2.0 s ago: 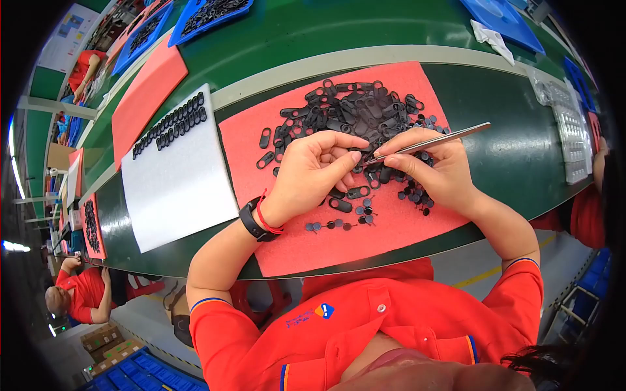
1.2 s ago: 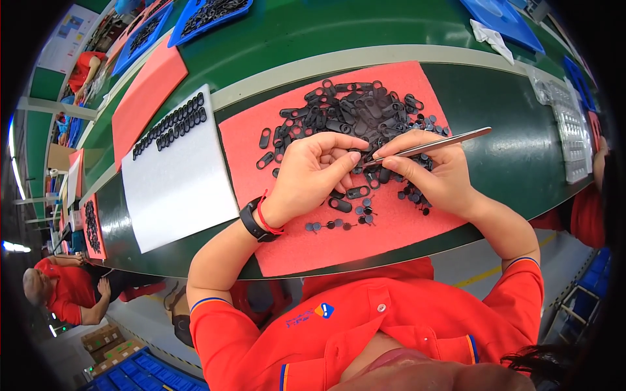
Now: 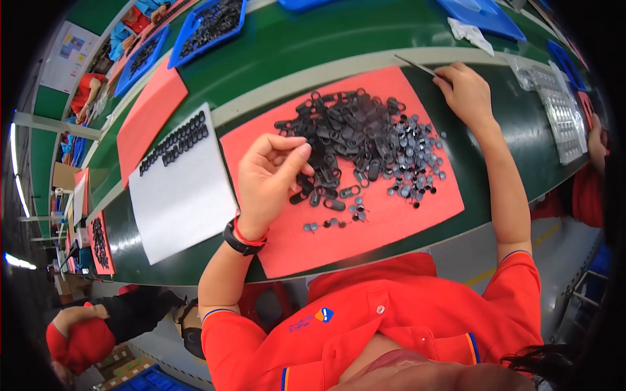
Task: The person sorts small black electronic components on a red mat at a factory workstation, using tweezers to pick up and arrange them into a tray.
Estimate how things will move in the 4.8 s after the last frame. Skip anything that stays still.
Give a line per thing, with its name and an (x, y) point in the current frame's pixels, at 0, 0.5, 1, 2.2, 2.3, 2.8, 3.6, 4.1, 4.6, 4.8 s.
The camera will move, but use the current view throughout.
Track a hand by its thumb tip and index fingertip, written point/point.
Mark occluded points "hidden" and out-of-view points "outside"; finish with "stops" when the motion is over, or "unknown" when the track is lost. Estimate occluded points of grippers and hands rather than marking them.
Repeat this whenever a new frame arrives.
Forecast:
black oval plastic part: (304, 146) (301, 154) (309, 157) (304, 151) (305, 151) (298, 151) (340, 183) stops
small black disc with spring: hidden hidden hidden hidden (366, 202) (372, 162) (350, 194) (349, 186) hidden hidden
left hand: (305, 150)/(302, 144) (305, 158)/(301, 145) (312, 158)/(307, 155) (303, 157)/(306, 147) (302, 156)/(305, 146) (297, 159)/(297, 140) (330, 187)/(328, 176) (335, 191)/(338, 179) stops
right hand: (439, 78)/(441, 72) (400, 155)/(399, 147) (402, 191)/(403, 185) (382, 200)/(367, 199) (382, 197)/(369, 196) (382, 157)/(375, 152) (357, 197)/(360, 190) (358, 190)/(362, 185) stops

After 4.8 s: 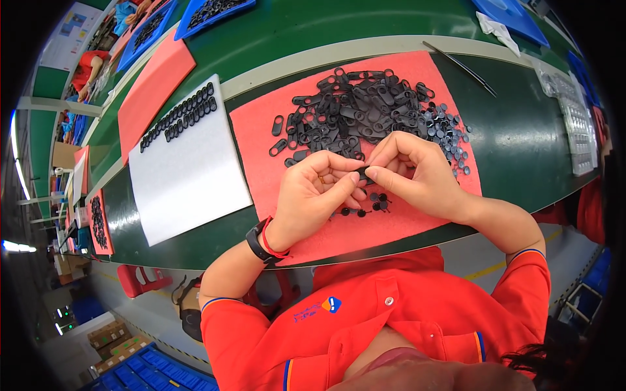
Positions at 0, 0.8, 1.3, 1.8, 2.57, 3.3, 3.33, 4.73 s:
black oval plastic part: (363, 172) (366, 175) (371, 178) (372, 179) (368, 175) (372, 178) (373, 177) (156, 126)
left hand: (353, 176)/(359, 166) (355, 180)/(358, 172) (360, 184)/(364, 176) (360, 184)/(364, 180) (358, 177)/(364, 173) (361, 181)/(364, 177) (361, 181)/(364, 176) (155, 123)/(155, 119)
right hand: (376, 172)/(381, 169) (376, 175)/(376, 167) (374, 182)/(378, 179) (372, 183)/(381, 180) (372, 179)/(379, 178) (371, 182)/(380, 180) (371, 181)/(380, 179) (381, 197)/(390, 194)

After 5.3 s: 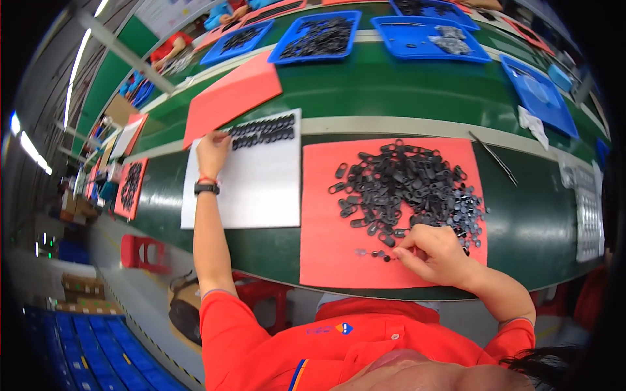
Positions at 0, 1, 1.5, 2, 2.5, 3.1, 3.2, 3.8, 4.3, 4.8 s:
black oval plastic part: (231, 144) (245, 143) stops
black oval plastic part: (401, 233) (401, 233) (401, 233) (401, 233) (401, 233) (398, 233) (398, 231) (396, 222) (405, 219) (407, 222)
small black disc with spring: hidden hidden hidden (409, 248) (409, 248) (411, 248) (411, 248) (416, 224) (410, 219) hidden
left hand: (229, 136)/(226, 135) (262, 366)/(273, 364) (267, 358)/(270, 358) (322, 367)/(310, 353) (384, 227)/(382, 220) (392, 238)/(397, 230) (393, 237)/(399, 229) (396, 225)/(392, 219) (400, 218)/(407, 210) (399, 223)/(404, 217)
right hand: (400, 251)/(406, 250) (397, 250)/(410, 247) (402, 245)/(416, 243) (429, 214)/(435, 212) (414, 241)/(415, 233) (411, 250)/(414, 242) (416, 246)/(420, 239) (422, 224)/(426, 220) (416, 221)/(421, 218) (417, 220)/(421, 217)

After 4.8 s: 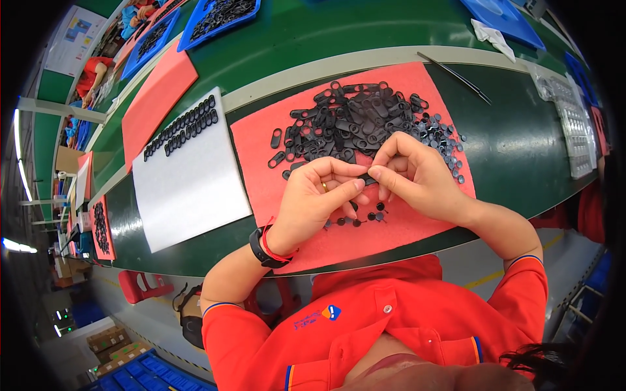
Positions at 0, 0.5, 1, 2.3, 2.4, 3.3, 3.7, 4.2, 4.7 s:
left hand: (357, 181)/(362, 171) (358, 176)/(359, 169) (358, 179)/(361, 173) (357, 180)/(359, 175) (358, 180)/(359, 175) (363, 188)/(363, 185) stops
right hand: (378, 173)/(382, 167) (376, 172)/(380, 167) (377, 172)/(382, 168) (375, 174)/(382, 170) (375, 175)/(382, 170) (376, 188)/(379, 186) stops

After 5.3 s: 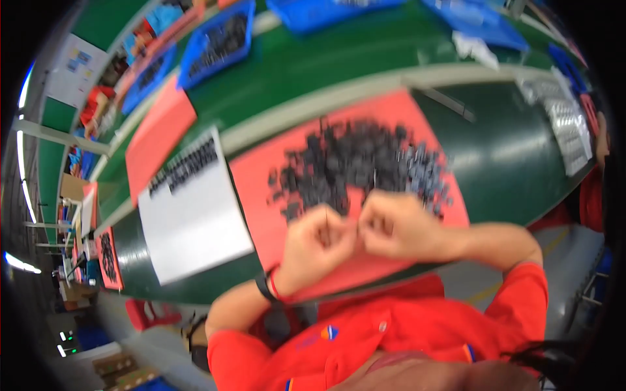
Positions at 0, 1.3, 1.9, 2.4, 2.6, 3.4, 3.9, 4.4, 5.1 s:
black oval plastic part: (358, 229) (148, 191) (167, 190) stops
black oval plastic part: hidden (342, 232) (342, 232) (342, 232) (342, 232) (342, 232) (342, 232) (343, 231) (347, 205)
small black disc with spring: hidden hidden hidden hidden hidden (372, 240) (372, 240) (372, 241) (361, 207)
left hand: (350, 235)/(347, 230) (152, 185)/(151, 182) (165, 183)/(163, 182) (161, 169)/(159, 167) (236, 164)/(235, 156) (266, 179)/(268, 168) (261, 175)/(263, 164) (335, 232)/(333, 223) (340, 203)/(345, 196)
right hand: (362, 234)/(367, 225) (375, 240)/(359, 240) (373, 240)/(361, 236) (375, 237)/(361, 235) (374, 234)/(362, 233) (373, 229)/(367, 221) (379, 240)/(377, 232) (381, 242)/(382, 232) (371, 203)/(365, 199)

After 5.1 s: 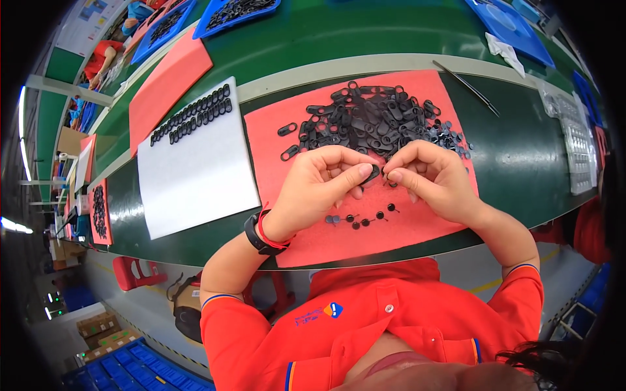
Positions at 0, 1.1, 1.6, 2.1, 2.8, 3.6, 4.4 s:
black oval plastic part: (370, 173) (367, 158) (367, 158) (368, 166) (376, 161) (376, 168) (380, 170)
small black disc with spring: (386, 177) (376, 183) (370, 185) (374, 172) hidden hidden hidden
left hand: (365, 168)/(369, 163) (362, 155)/(359, 144) (363, 161)/(362, 148) (364, 163)/(365, 152) (369, 163)/(373, 153) (370, 168)/(375, 161) (372, 173)/(376, 167)
right hand: (397, 175)/(391, 169) (387, 184)/(383, 180) (381, 184)/(381, 179) (387, 175)/(386, 169) (392, 162)/(395, 160) (389, 166)/(398, 166) (387, 174)/(389, 171)

